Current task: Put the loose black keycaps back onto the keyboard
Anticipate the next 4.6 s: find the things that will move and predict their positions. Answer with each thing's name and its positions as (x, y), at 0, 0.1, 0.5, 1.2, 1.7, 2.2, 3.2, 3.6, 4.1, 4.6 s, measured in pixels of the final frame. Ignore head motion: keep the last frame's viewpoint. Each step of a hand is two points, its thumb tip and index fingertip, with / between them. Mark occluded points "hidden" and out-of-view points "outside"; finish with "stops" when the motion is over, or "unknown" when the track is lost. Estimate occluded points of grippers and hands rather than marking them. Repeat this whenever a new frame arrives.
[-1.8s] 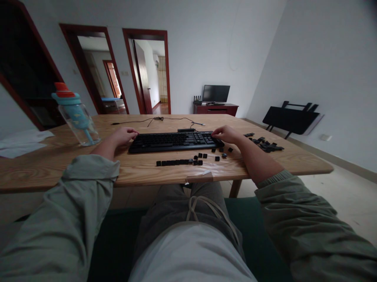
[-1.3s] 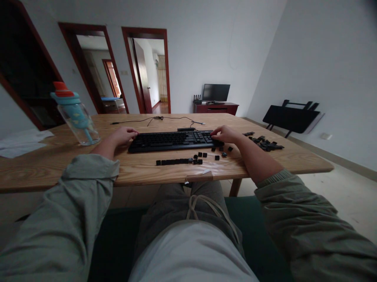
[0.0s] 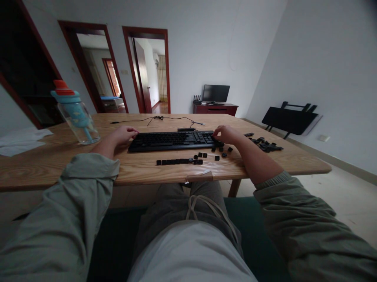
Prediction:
black keycap: (196, 157) (196, 157) (196, 157) (196, 157) (196, 157) (194, 154) (210, 128) (205, 133) stops
right hand: (216, 137)/(214, 137) (216, 138)/(214, 137) (216, 138)/(213, 138) (204, 141)/(199, 140) (200, 155)/(198, 154) (196, 159)/(193, 158) (211, 128)/(210, 128) (206, 134)/(204, 134) (210, 135)/(204, 133) (209, 136)/(203, 135)

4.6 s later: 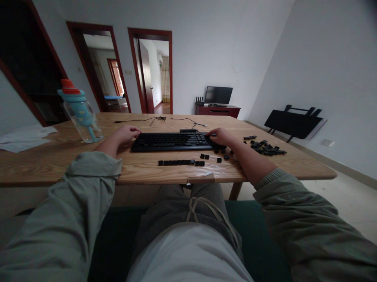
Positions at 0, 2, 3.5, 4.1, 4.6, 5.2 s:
black keycap: (202, 156) (202, 156) (197, 150) (211, 135) stops
right hand: (211, 138)/(205, 136) (208, 140)/(205, 140) (200, 153)/(195, 151) (212, 135)/(211, 136) (211, 136)/(210, 137) (214, 139)/(210, 137)

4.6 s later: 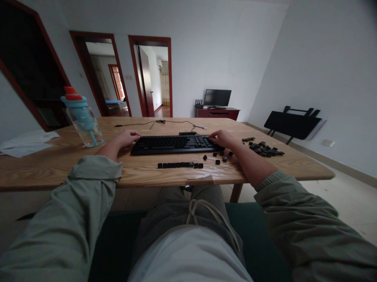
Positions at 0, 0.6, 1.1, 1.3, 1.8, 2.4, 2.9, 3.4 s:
black keycap: (205, 157) (205, 157) (205, 157) (205, 157) (204, 156) (214, 134) (213, 139) (213, 140)
right hand: (210, 139)/(209, 139) (213, 141)/(209, 139) (211, 142)/(210, 144) (210, 142)/(210, 143) (203, 161)/(206, 158) (215, 137)/(214, 133) (215, 140)/(212, 138) (215, 141)/(212, 140)

